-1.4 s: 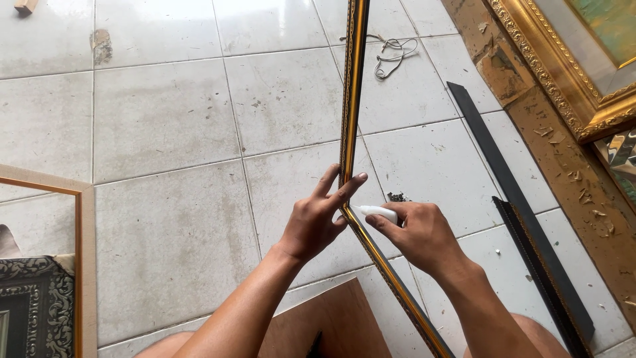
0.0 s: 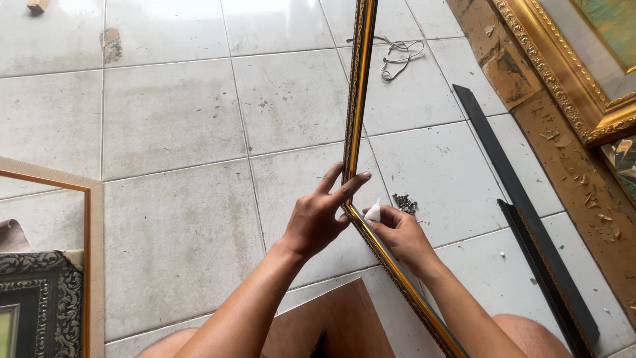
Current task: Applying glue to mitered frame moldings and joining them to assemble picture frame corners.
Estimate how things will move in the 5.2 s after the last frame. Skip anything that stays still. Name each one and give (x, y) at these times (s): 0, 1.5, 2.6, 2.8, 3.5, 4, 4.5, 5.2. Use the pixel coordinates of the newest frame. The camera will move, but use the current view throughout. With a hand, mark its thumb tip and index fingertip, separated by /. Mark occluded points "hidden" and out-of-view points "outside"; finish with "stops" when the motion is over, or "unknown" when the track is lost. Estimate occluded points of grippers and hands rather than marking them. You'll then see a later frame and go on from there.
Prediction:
small white glue bottle: (374, 212) (383, 212) (380, 217) (380, 217) (386, 216) (387, 215) (446, 205) (445, 206)
L-shaped black and gold frame corner: (354, 124) (256, 118) (263, 121) (263, 121) (257, 123) (258, 122) (244, 120) (263, 122)
left hand: (350, 212)/(366, 173) (365, 210)/(335, 188) (366, 218)/(340, 191) (367, 219)/(340, 192) (367, 218)/(338, 190) (369, 217)/(339, 190) (365, 211)/(334, 187) (368, 218)/(351, 197)
right hand: (367, 228)/(365, 214) (380, 224)/(375, 214) (373, 223)/(374, 219) (375, 222)/(376, 218) (383, 220)/(382, 217) (383, 220)/(383, 216) (438, 212)/(443, 200) (368, 203)/(375, 194)

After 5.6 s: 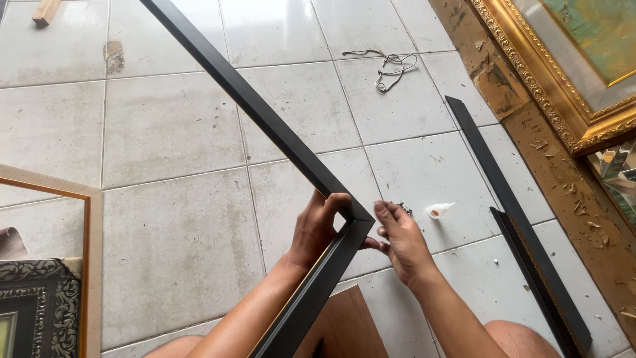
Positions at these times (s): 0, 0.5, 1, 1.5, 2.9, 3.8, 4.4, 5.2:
L-shaped black and gold frame corner: (276, 129) (272, 126) (293, 142) (264, 152) (261, 165) stops
long black and gold molding: (514, 211) (514, 211) (514, 211) (514, 211) (514, 211) (514, 211) (502, 200) (549, 201)
left hand: (372, 225)/(355, 203) (335, 205)/(328, 189) (322, 173)/(308, 166) (312, 170)/(313, 187) (296, 234)/(281, 217) (384, 295)/(375, 298) (569, 268)/(555, 269) (546, 246)/(532, 253)
right hand: (378, 201)/(375, 206) (334, 249)/(328, 225) (427, 192)/(402, 188) (378, 203)/(362, 223) (353, 243)/(345, 237) (483, 266)/(480, 255) (565, 289)/(552, 281) (608, 285)/(610, 274)

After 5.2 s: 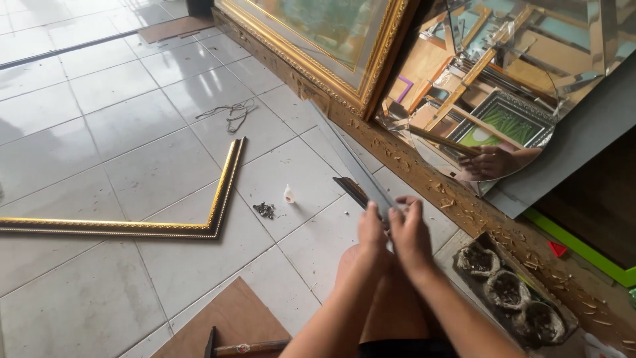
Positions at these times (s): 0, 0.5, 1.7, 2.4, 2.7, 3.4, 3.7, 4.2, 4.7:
long black and gold molding: (356, 169) (236, 175) (90, 258) (84, 257) (84, 257) (84, 257) (84, 257) (78, 258) (87, 262)
short black and gold molding: (355, 193) (355, 193) (355, 193) (355, 193) (384, 220) (325, 216) (211, 210) (221, 212) (220, 205)
left hand: (373, 201)/(378, 210) (205, 256)/(201, 265) (124, 267)/(113, 276) (148, 260)/(184, 280) (294, 234)/(315, 243) (308, 233)/(303, 220) (212, 253)/(218, 235) (187, 255)/(185, 235) (204, 281)/(194, 246)
right hand: (395, 209)/(399, 201) (284, 171)/(283, 175) (201, 259)/(194, 268) (292, 219)/(299, 216) (385, 229)/(393, 210) (350, 213)/(355, 202) (235, 244)/(245, 239) (229, 254)/(241, 249) (229, 252)/(244, 239)

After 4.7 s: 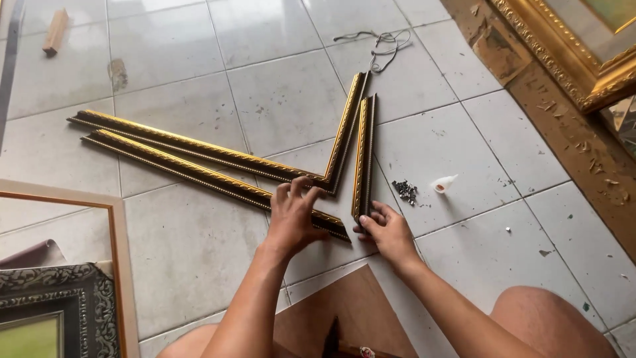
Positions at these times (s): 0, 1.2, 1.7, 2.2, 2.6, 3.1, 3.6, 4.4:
long black and gold molding: (215, 181) (203, 191) stops
left hand: (326, 239)/(323, 197) (336, 238)/(333, 215) (337, 238)/(336, 217) (336, 237)/(335, 215) (336, 237)/(336, 210) (338, 235)/(347, 216) (338, 237)/(347, 215) (340, 235)/(349, 226)
right hand: (361, 218)/(372, 204) (358, 221)/(362, 234) (361, 217)/(364, 231) (356, 222)/(363, 232) (356, 220)/(361, 234) (358, 221)/(360, 233) (358, 222)/(360, 238) (361, 239)/(357, 238)

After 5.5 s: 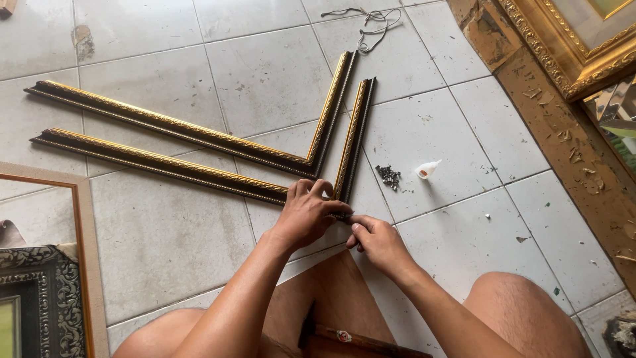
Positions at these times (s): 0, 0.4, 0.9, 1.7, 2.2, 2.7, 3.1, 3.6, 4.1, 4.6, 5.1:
left hand: (333, 222)/(345, 212) (332, 221)/(346, 212) (330, 222)/(338, 190) (332, 221)/(342, 196) (332, 219)/(345, 199) (330, 220)/(329, 199) (330, 220)/(331, 197) (329, 220)/(333, 199) (329, 219)/(344, 202) (331, 216)/(344, 212) (331, 218)/(345, 212)
right hand: (357, 228)/(348, 223) (358, 225)/(350, 220) (356, 224)/(347, 220) (353, 226)/(346, 221) (355, 225)/(354, 215) (349, 205)/(354, 227) (346, 205)/(354, 223) (346, 205)/(354, 222) (350, 209)/(354, 222) (355, 219)/(352, 225) (405, 203)/(412, 193)

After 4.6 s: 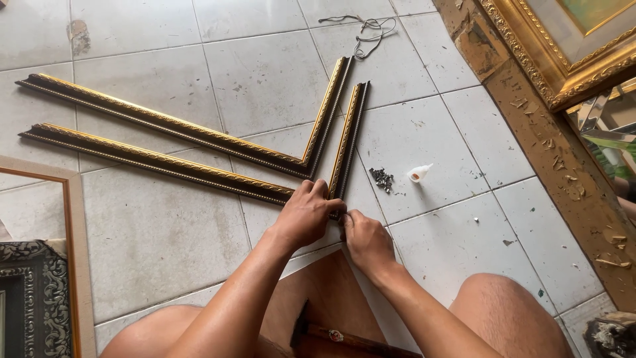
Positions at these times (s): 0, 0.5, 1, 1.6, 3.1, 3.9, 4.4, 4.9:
small white glue bottle: (418, 173) (418, 173) (407, 173) (356, 230) (353, 231) (354, 231) (354, 230) (419, 186)
right hand: (349, 218)/(345, 224) (397, 204)/(404, 193) (397, 178)/(396, 177) (355, 236)/(360, 232) (355, 236)/(358, 234) (353, 235)/(359, 234) (355, 236)/(360, 233) (415, 193)/(417, 181)

